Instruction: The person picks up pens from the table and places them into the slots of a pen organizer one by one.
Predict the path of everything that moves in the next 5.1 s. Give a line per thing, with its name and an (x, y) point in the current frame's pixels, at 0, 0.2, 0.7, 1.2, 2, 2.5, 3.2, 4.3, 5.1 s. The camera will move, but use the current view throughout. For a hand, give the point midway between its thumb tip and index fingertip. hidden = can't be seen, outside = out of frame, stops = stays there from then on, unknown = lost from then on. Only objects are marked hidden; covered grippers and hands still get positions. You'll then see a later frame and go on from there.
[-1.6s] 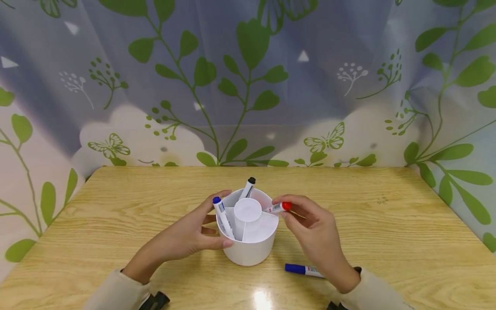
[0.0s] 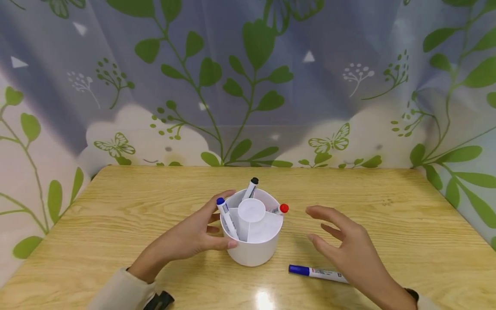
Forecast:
white marker with blue cap: (325, 275) (325, 275) (325, 275) (325, 275) (326, 273) (328, 265) (329, 248) (328, 232) (320, 201)
right hand: (303, 218) (316, 229) (333, 244) (337, 261) (337, 268) (337, 257) (335, 239) (341, 211) (339, 184)

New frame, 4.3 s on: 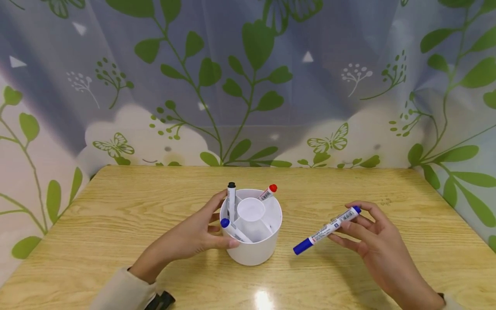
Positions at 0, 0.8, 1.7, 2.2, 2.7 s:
white marker with blue cap: (327, 230) (318, 200) (294, 198) (282, 208) (278, 215)
right hand: (340, 210) (337, 183) (305, 184) (288, 205) (280, 215)

